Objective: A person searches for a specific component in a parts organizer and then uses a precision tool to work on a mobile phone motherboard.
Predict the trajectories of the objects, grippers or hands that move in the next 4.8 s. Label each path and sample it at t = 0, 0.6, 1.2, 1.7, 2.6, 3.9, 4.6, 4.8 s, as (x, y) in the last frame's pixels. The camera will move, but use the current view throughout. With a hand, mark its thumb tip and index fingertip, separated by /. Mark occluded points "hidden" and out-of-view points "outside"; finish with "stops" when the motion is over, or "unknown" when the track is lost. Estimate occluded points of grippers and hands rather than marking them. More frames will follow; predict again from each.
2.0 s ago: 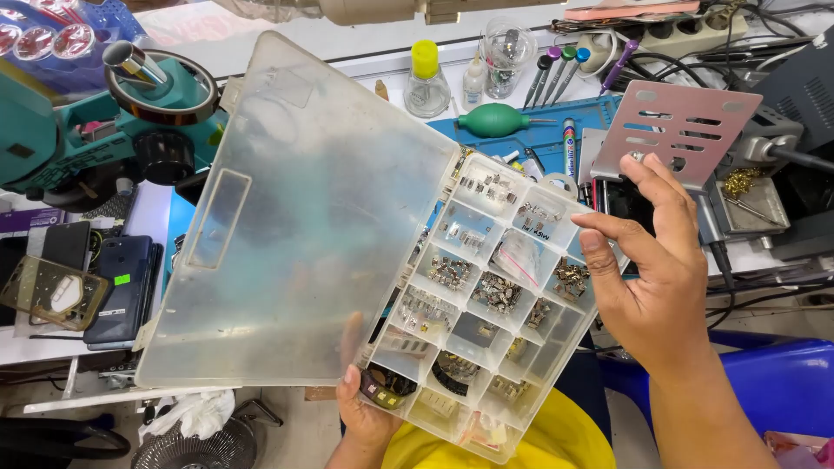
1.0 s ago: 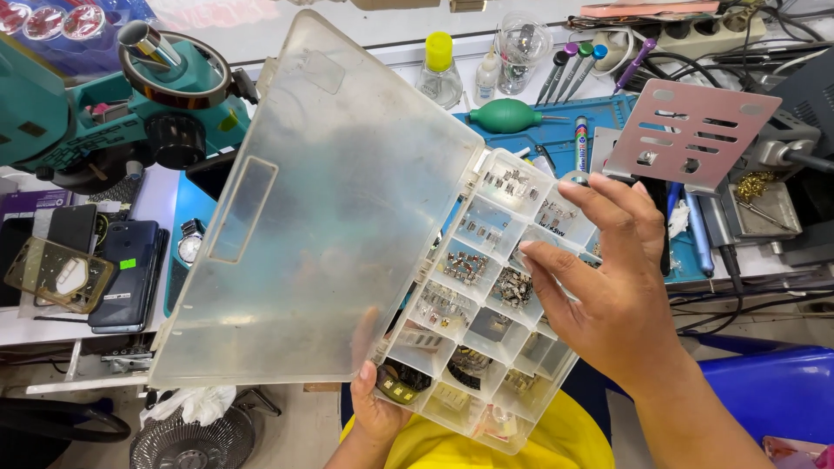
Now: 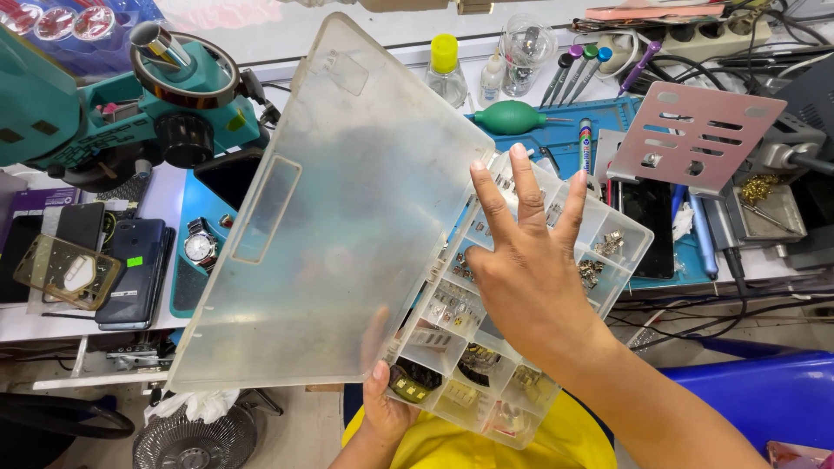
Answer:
left hand: (384, 363)/(384, 309) (382, 357)/(386, 304) (379, 355)/(381, 301) (379, 358)/(382, 303) (368, 356)/(370, 300) (389, 360)/(389, 307) (387, 357)/(389, 303) (381, 353)/(383, 300)
right hand: (493, 255)/(494, 279) (477, 248)/(477, 259) (490, 247)/(480, 260) (533, 221)/(510, 213) (542, 254)/(551, 249) (507, 269)/(498, 281) (498, 258)/(490, 267) (465, 254)/(476, 260)

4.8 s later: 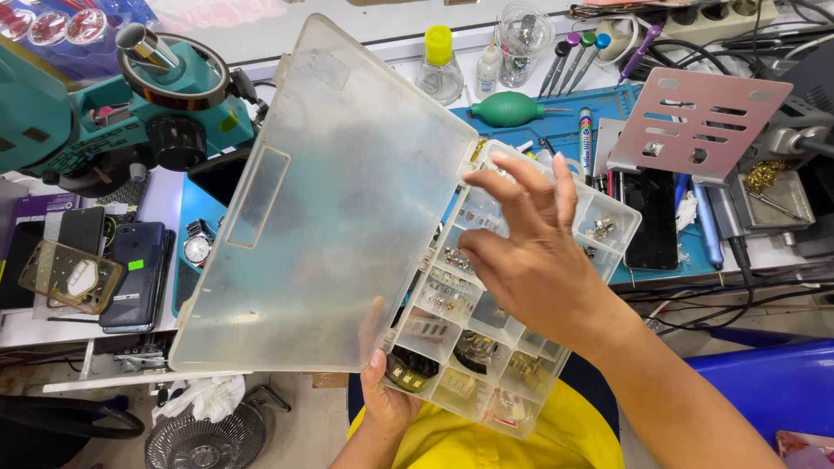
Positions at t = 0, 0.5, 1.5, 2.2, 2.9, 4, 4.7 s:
translucent plastic parts organizer box: (453, 270) (448, 265) (454, 270) (366, 251) (398, 252) (438, 249) (440, 254)
tiny metal connector: hidden (504, 229) (513, 239) (524, 212) hidden hidden hidden
left hand: (379, 352)/(381, 299) (371, 349)/(373, 295) (372, 360)/(374, 304) (297, 358)/(293, 303) (318, 352)/(312, 296) (363, 342)/(361, 286) (360, 348)/(359, 290)
right hand: (460, 251)/(471, 257) (512, 228)/(510, 229) (514, 242)/(516, 239) (531, 221)/(525, 217) (587, 209)/(578, 197) (441, 297)/(447, 283) (467, 316)/(467, 300)

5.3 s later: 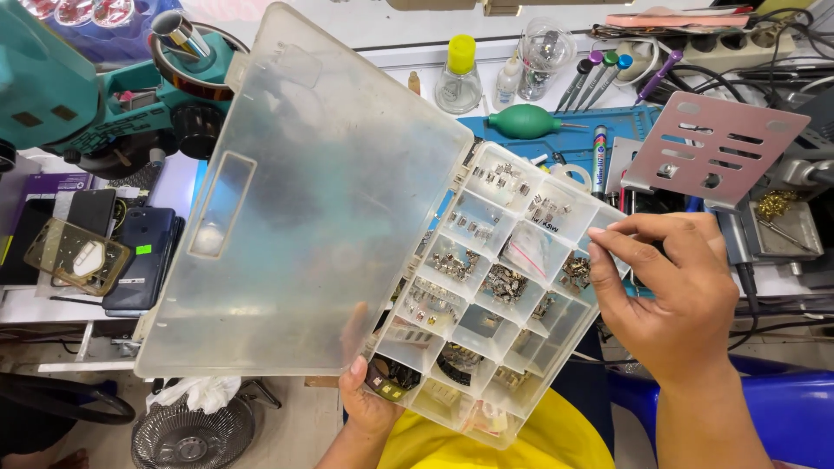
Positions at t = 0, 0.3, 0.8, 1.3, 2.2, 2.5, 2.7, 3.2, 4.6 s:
translucent plastic parts organizer box: (450, 274) (449, 273) (451, 275) (449, 275) (466, 287) (466, 287) (464, 286) (466, 283) (459, 283)
small clear zip bag with red stripe: (528, 250) (528, 250) (550, 244) (539, 253) (551, 270) (553, 266) (549, 264) (548, 263) (580, 258)
right hand: (597, 237)/(593, 234) (569, 258)/(574, 241) (549, 262)/(521, 255) (561, 263)/(564, 255) (554, 268)/(560, 263) (567, 271)/(570, 273) (534, 294)/(568, 285) (554, 274)/(553, 261) (595, 282)/(606, 286)

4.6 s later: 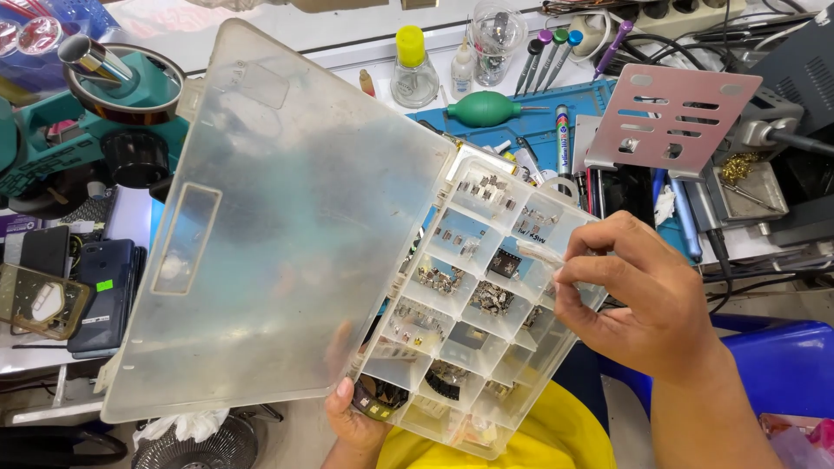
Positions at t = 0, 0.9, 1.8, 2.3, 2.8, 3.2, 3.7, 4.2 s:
small clear zip bag with red stripe: (538, 253) (580, 260) hidden hidden hidden hidden hidden (547, 273)
right hand: (556, 275)/(566, 279) (567, 265)/(565, 251) (516, 328)/(518, 255) (499, 328)/(510, 279) (504, 320)/(509, 269) (503, 317)/(511, 262) (505, 295)/(507, 269) (509, 280)/(512, 282)

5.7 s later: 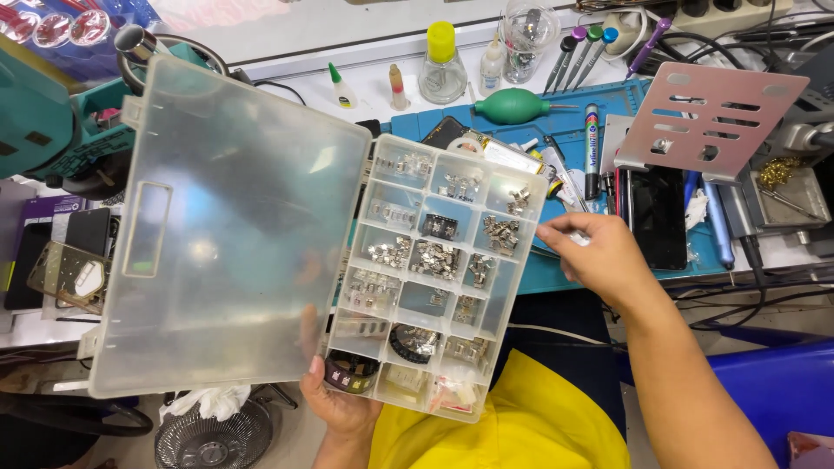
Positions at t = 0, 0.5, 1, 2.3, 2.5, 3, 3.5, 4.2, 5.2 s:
translucent plastic parts organizer box: (384, 264) (453, 265) (449, 262) (475, 264) (479, 263) (491, 269) (495, 251) (494, 258) (596, 295)
small clear zip bag with red stripe: (579, 237) (547, 250) (503, 267) (551, 271) (551, 271) (551, 271) (551, 271) (551, 271) hidden
left hand: (314, 359)/(310, 306) (379, 345)/(379, 290) (374, 344)/(375, 291) (390, 346)/(392, 287) (391, 347)/(391, 287) (403, 347)/(390, 284) (406, 331)/(391, 270) (436, 387)/(409, 294) (470, 450)/(491, 348)
right hand: (541, 230)/(541, 240) (505, 286)/(508, 263) (517, 274)/(504, 266) (649, 307)/(694, 256) (630, 317)/(691, 278) (647, 313)/(651, 284) (652, 283)/(654, 241) (651, 271)/(648, 235) (667, 299)/(671, 255)

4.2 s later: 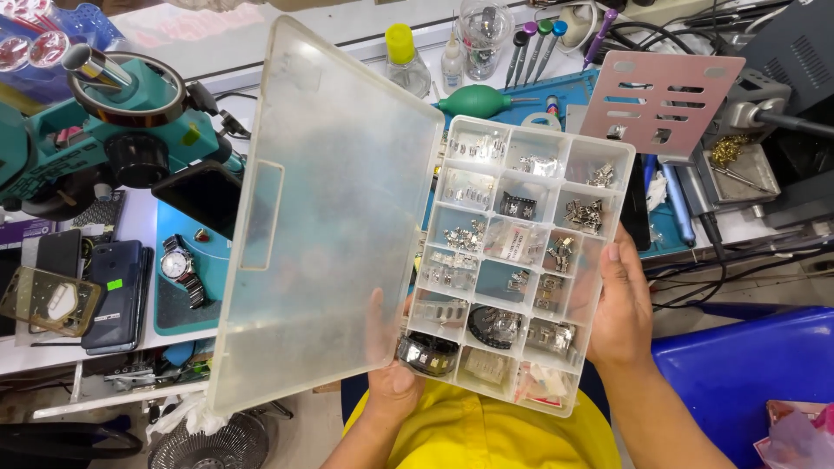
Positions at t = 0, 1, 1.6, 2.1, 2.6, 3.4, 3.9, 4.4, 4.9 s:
translucent plastic parts organizer box: (463, 250) (559, 278) outside (755, 369) (711, 362) stops
tiny metal connector: hidden hidden (489, 222) (489, 222) (489, 222) (463, 241) (419, 244) (436, 218) (439, 223)
left hand: (408, 381)/(381, 291) (442, 438)/(459, 337) (475, 366)/(501, 290) (439, 327)/(439, 289) (382, 256)/(386, 251) (417, 265)/(406, 240) (407, 264)/(398, 245) stops
right hand: (613, 251)/(610, 217) (631, 277)/(633, 234) outside (749, 431)/(771, 396) unknown

